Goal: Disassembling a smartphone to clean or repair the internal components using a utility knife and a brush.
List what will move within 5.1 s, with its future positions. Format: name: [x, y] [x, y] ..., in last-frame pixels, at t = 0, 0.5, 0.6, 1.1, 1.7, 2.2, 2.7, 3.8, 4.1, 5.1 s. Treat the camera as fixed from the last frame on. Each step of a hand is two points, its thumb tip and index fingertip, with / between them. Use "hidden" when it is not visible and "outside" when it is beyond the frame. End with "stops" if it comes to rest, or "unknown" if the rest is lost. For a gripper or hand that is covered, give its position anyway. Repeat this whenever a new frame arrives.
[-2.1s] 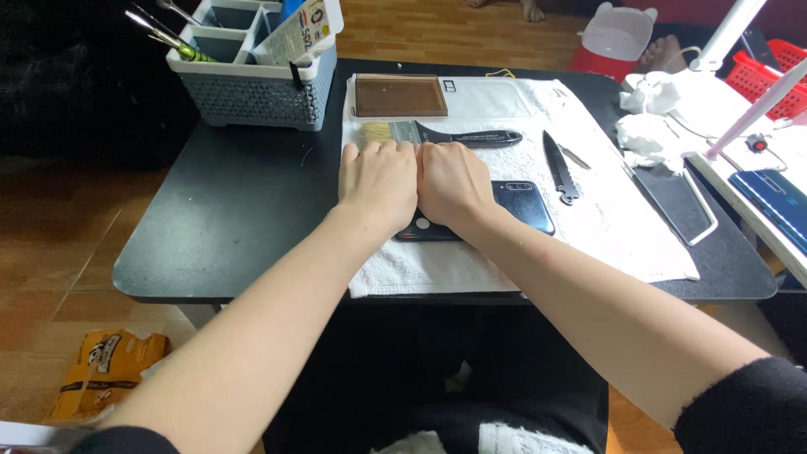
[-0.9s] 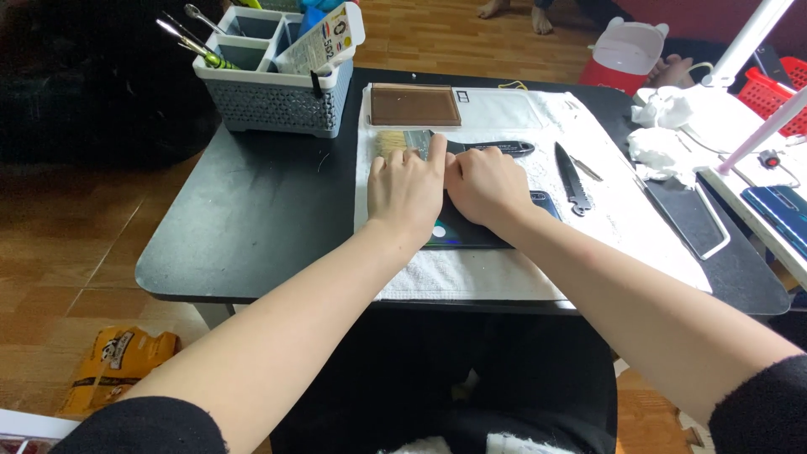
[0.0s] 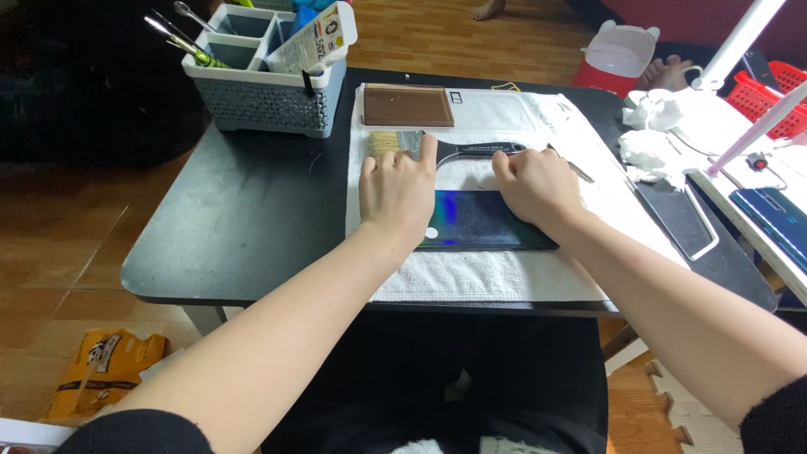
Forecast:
iridescent blue phone back cover: [473, 219] [481, 221] [484, 223] [491, 226] [490, 220] [493, 213] [500, 203] [503, 202] [513, 171] [248, 163]
smartphone body with orange flex cables: [477, 240] [482, 236] [484, 239] [485, 242] [489, 242] [489, 242] [489, 242] [493, 240] [481, 228] [478, 219]
left hand: [424, 171]/[426, 155] [463, 175]/[459, 181] [479, 179]/[464, 184] [500, 191]/[479, 191] [496, 185]/[482, 188] [488, 180]/[481, 187] [487, 172]/[484, 176] [487, 172]/[479, 182] [489, 148]/[484, 162] [209, 112]/[235, 135]
right hand: [501, 154]/[513, 196] [502, 166]/[508, 195] [503, 165]/[507, 194] [506, 157]/[514, 190] [547, 127]/[527, 166] [576, 112]/[538, 153] [584, 118]/[537, 157] [522, 149]/[520, 173] [516, 147]/[516, 173] [521, 157]/[513, 182]

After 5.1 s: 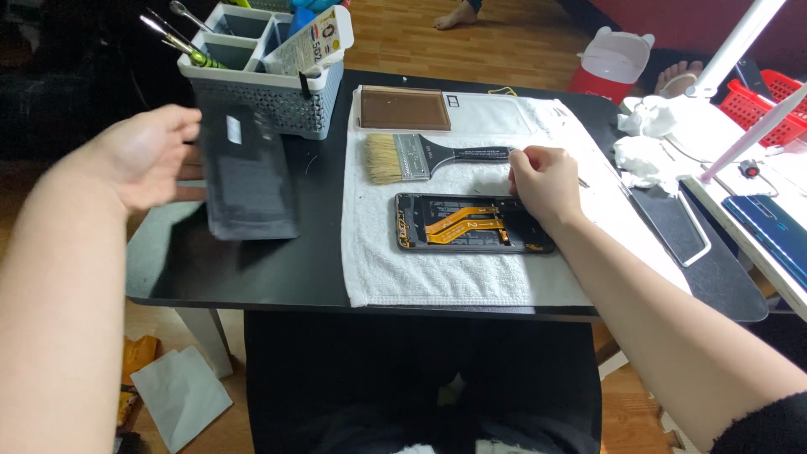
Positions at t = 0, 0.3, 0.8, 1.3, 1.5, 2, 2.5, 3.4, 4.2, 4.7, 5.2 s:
iridescent blue phone back cover: [245, 164] [278, 197] [219, 191] [219, 187] [219, 185] [218, 185] [217, 186] [218, 187] [210, 182] stops
smartphone body with orange flex cables: [474, 223] [474, 223] [474, 223] [474, 223] [474, 223] [474, 223] [474, 223] [474, 223] [474, 223] [474, 223] [471, 206]
left hand: [206, 113]/[232, 136] [237, 135]/[181, 136] [218, 149]/[202, 134] [213, 139]/[204, 131] [215, 138]/[195, 136] [212, 136]/[197, 138] [208, 137]/[197, 139] [208, 139]/[198, 139] [189, 105]/[138, 108] [472, 269]/[451, 159] [470, 243]/[448, 135]
right hand: [518, 161]/[511, 186] [519, 162]/[511, 186] [520, 162]/[513, 186] [520, 161]/[512, 186] [521, 162]/[512, 186] [521, 162]/[512, 186] [520, 163]/[513, 186] [521, 163]/[514, 189] [521, 163]/[514, 188] [543, 145]/[529, 167] [611, 135]/[579, 146]

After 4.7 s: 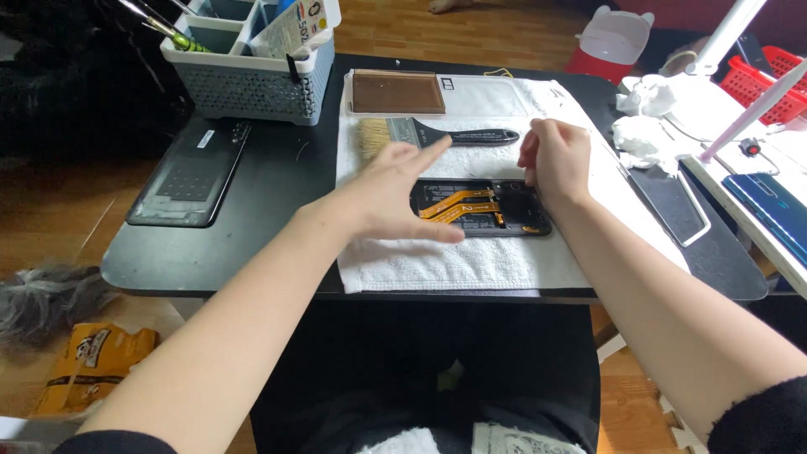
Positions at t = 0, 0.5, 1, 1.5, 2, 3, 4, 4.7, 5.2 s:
smartphone body with orange flex cables: [473, 207] [464, 192] [469, 199] [468, 197] [463, 200] [463, 200] [465, 198] [456, 176] [452, 177]
paintbrush with black handle: [430, 135] [430, 135] [430, 135] [430, 135] [431, 134] [416, 126] [557, 102] [577, 77] [677, 134]
left hand: [464, 254]/[442, 144] [462, 229]/[438, 119] [463, 234]/[451, 125] [501, 202]/[485, 122] [413, 163]/[382, 113] [405, 151]/[372, 118] [422, 229]/[423, 117] [425, 212]/[400, 107] [420, 168]/[400, 143]
right hand: [536, 127]/[522, 151] [605, 116]/[573, 128] [629, 121]/[590, 124] [579, 124]/[564, 132] [553, 136]/[543, 151] [542, 142]/[531, 156] [516, 94]/[505, 84] [536, 62]/[528, 54] unknown

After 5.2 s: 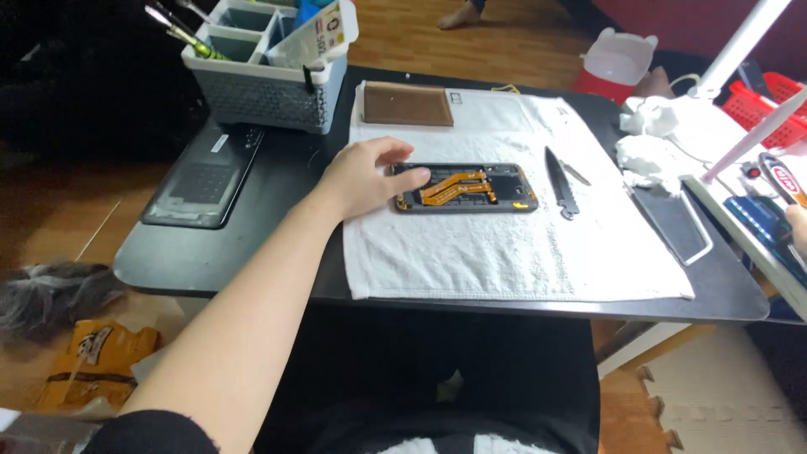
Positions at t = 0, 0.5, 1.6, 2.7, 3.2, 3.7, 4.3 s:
paintbrush with black handle: [682, 151] [772, 203] stops
left hand: [432, 178]/[412, 153] [415, 158]/[407, 154] [439, 217]/[417, 160] stops

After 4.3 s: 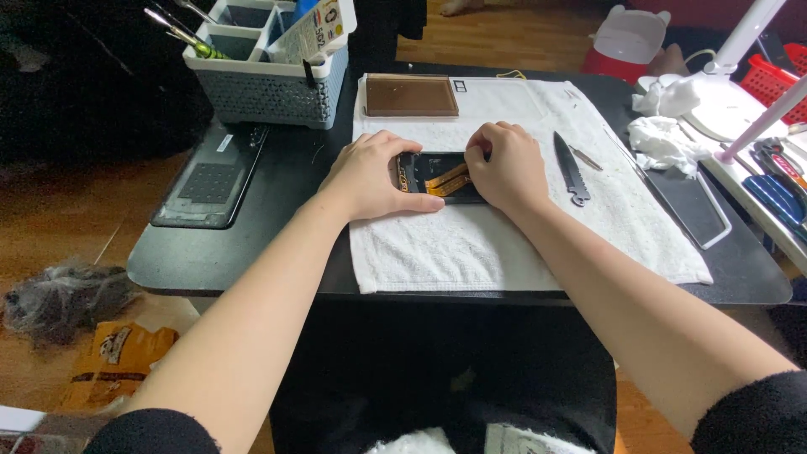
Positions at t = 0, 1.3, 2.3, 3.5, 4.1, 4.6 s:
right hand: [479, 150]/[470, 151] [479, 148]/[470, 151] [479, 150]/[470, 151] [480, 149]/[471, 151] [543, 122]/[541, 116] [554, 169]/[579, 174]

